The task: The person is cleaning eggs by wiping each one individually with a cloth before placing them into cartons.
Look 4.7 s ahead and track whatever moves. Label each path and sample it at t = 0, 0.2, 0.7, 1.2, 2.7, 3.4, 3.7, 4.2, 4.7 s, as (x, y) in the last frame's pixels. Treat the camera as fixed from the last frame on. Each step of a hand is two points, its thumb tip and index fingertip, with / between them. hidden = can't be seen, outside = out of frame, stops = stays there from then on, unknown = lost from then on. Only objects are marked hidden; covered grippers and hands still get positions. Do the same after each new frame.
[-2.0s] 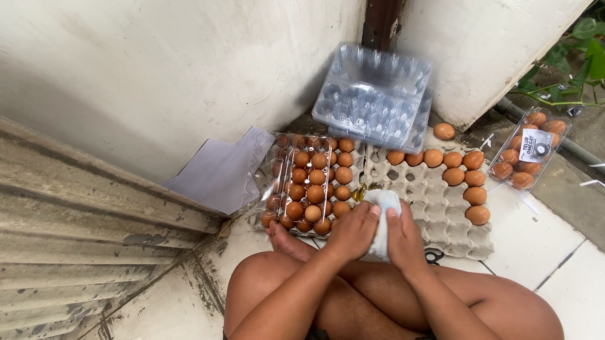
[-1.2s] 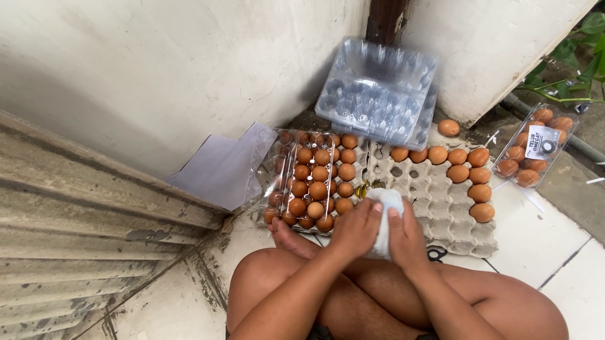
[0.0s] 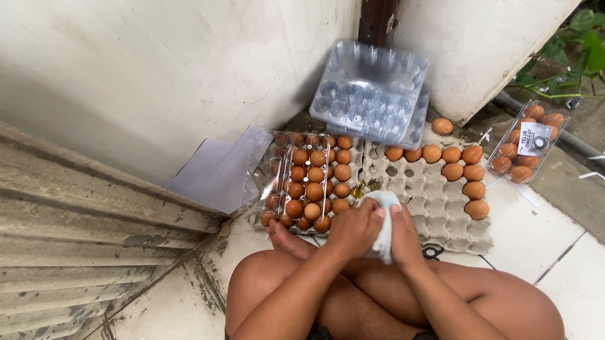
left hand: (384, 211)/(378, 215) (371, 200)/(367, 210) (360, 196)/(362, 208) (359, 194)/(362, 203) (378, 224)/(368, 208) (364, 198)/(368, 208) (376, 205)/(376, 213) (375, 201)/(374, 211) (371, 198)/(373, 209)
right hand: (394, 205)/(383, 203) (383, 220)/(383, 208) (365, 220)/(378, 205) (371, 214)/(379, 199) (395, 202)/(393, 196) (370, 219)/(381, 203) (396, 202)/(389, 196) (387, 207)/(387, 201) (380, 213)/(386, 203)

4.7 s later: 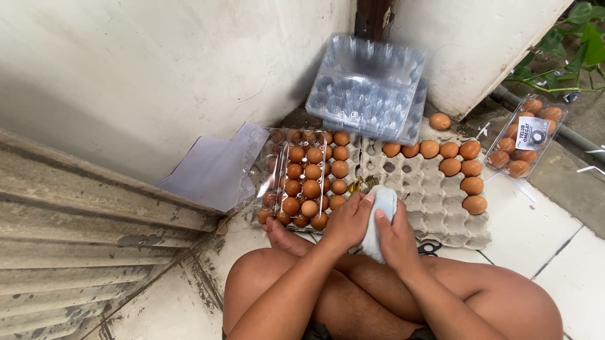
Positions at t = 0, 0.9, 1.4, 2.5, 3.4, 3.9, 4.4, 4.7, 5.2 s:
right hand: (378, 208)/(384, 197) (373, 207)/(382, 193) (365, 209)/(377, 195) (376, 201)/(381, 191) (374, 202)/(382, 192) (371, 204)/(381, 193) (376, 201)/(381, 192) stops

